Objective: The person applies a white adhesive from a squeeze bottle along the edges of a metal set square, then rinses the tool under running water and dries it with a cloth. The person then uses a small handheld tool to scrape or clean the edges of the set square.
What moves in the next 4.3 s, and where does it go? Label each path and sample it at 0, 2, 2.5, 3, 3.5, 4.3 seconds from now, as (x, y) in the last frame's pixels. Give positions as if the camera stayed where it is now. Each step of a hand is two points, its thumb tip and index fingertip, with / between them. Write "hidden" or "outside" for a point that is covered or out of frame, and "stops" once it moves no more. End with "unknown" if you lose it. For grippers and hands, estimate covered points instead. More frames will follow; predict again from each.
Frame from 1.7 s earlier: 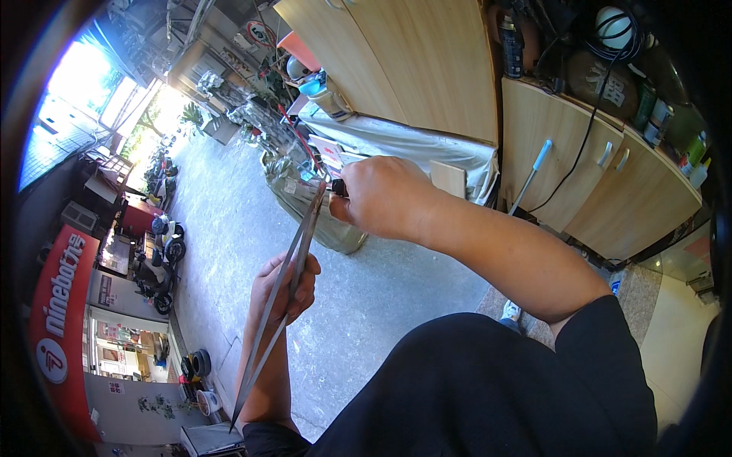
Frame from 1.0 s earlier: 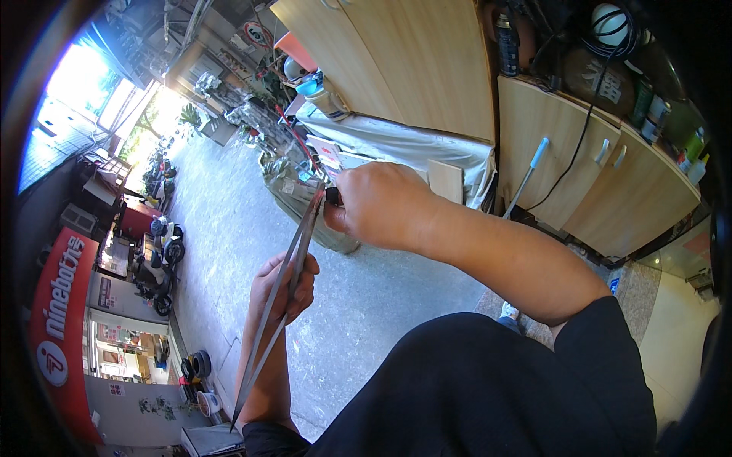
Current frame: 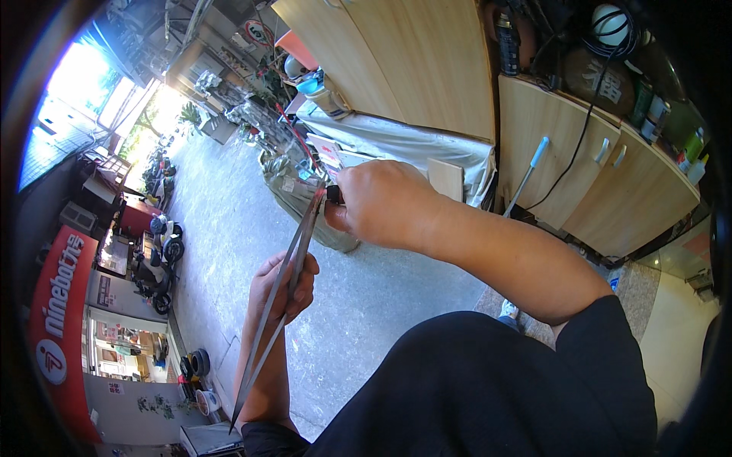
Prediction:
metal triangular set square: (280, 297) (283, 293) (325, 250) (378, 257) (403, 276) (402, 277)
yellow and black lighter: (335, 194) (334, 209) (418, 170) (387, 201) (395, 225) (394, 229)
left hand: (285, 254)/(312, 268) (289, 251)/(316, 266) (271, 231)/(291, 237) (325, 250)/(349, 254) (359, 267)/(379, 275) (361, 266)/(379, 278)
right hand: (332, 212)/(354, 201) (335, 223)/(357, 213) (401, 180)/(421, 181) (368, 220)/(369, 208) (383, 244)/(378, 234) (383, 246)/(384, 239)

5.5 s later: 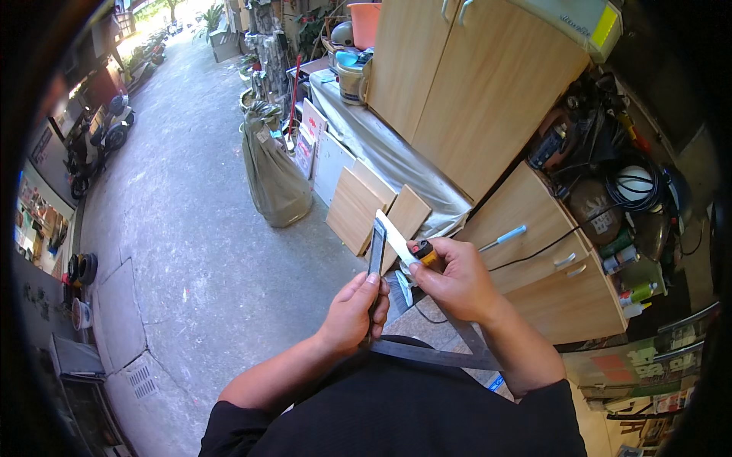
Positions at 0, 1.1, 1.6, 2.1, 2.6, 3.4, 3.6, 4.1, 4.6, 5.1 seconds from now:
metal triangular set square: (414, 304) (418, 307) (419, 290) (421, 279) (389, 274) (371, 268) (372, 269) (384, 276) (381, 283) (393, 285)
yellow and black lighter: (427, 255) (433, 262) (461, 274) (471, 271) (483, 287) (475, 293) (481, 288) (494, 241) (464, 260) (486, 278)
left hand: (373, 273)/(385, 290) (378, 281)/(391, 297) (394, 290)/(399, 294) (402, 302)/(403, 286) (398, 310)/(394, 291) (398, 312)/(397, 293) (398, 314)/(396, 295) (394, 327)/(398, 308) (392, 335)/(396, 318) (407, 346)/(412, 327)
right hand: (411, 266)/(416, 266) (413, 277)/(406, 243) (440, 278)/(436, 246) (449, 284)/(452, 245) (454, 297)/(461, 262) (448, 306)/(453, 272) (460, 300)/(461, 270) (484, 255)/(463, 238) (452, 274)/(428, 261) (475, 294)/(455, 272)

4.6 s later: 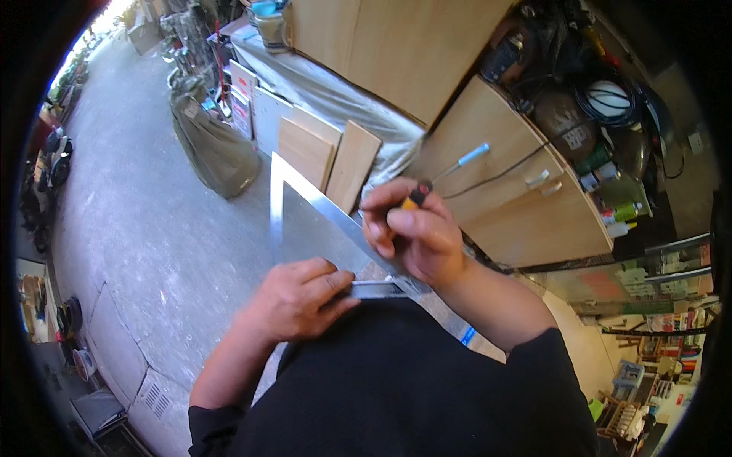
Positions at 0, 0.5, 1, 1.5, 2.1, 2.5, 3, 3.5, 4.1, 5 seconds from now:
metal triangular set square: (324, 242) (338, 241) (243, 209) (276, 238) (289, 235) (292, 228) (296, 226) (283, 220) (372, 179) (473, 162)
yellow and black lighter: (414, 199) (447, 219) (429, 210) (344, 244) (341, 248) (345, 260) (349, 271) (408, 231) (574, 230) hidden
left hand: (350, 300)/(350, 279) (370, 310)/(371, 287) (224, 199)/(246, 194) (270, 195)/(276, 205) (275, 196)/(284, 207) (276, 195)/(287, 206) (282, 195)/(293, 206) (294, 205)/(296, 215) (395, 211)/(389, 209) (479, 204)/(476, 195)
right hand: (401, 220)/(368, 207) (436, 242)/(405, 216) (406, 219)/(403, 209) (324, 261)/(326, 254) (322, 265)/(325, 258) (324, 278)/(330, 272) (326, 282)/(333, 273) (396, 237)/(397, 230) (573, 223)/(569, 228) (580, 208)/(584, 204)

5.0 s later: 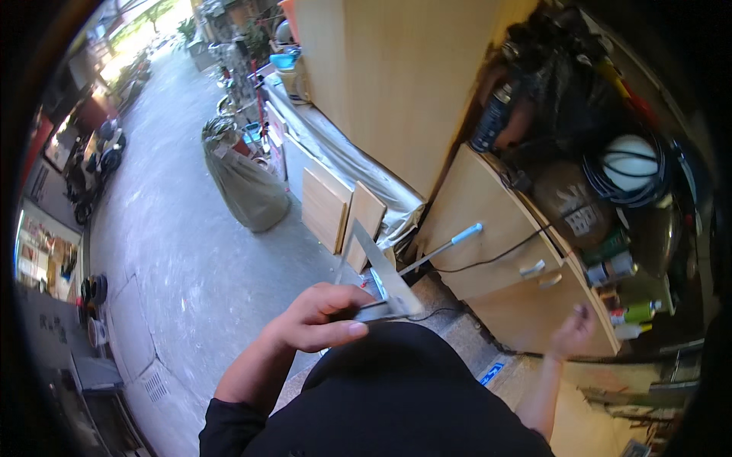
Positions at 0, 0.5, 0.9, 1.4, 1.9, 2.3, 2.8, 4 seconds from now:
metal triangular set square: (373, 280) (298, 277) (277, 287) (247, 307) (252, 307) (257, 311) (272, 305) (276, 314)
left hand: (359, 330)/(371, 316) (227, 279)/(257, 284) (215, 284)/(246, 281) (235, 277)/(258, 282) (241, 279)/(259, 288) (246, 282)/(269, 288) (242, 283)/(265, 290) (243, 292)/(262, 299)
right hand: (579, 306)/(587, 300) (389, 270)/(383, 267) (352, 280)/(358, 285) (245, 353)/(242, 333) (246, 347)/(246, 329) (251, 352)/(248, 332) (288, 332)/(285, 317) (315, 305)/(320, 298)

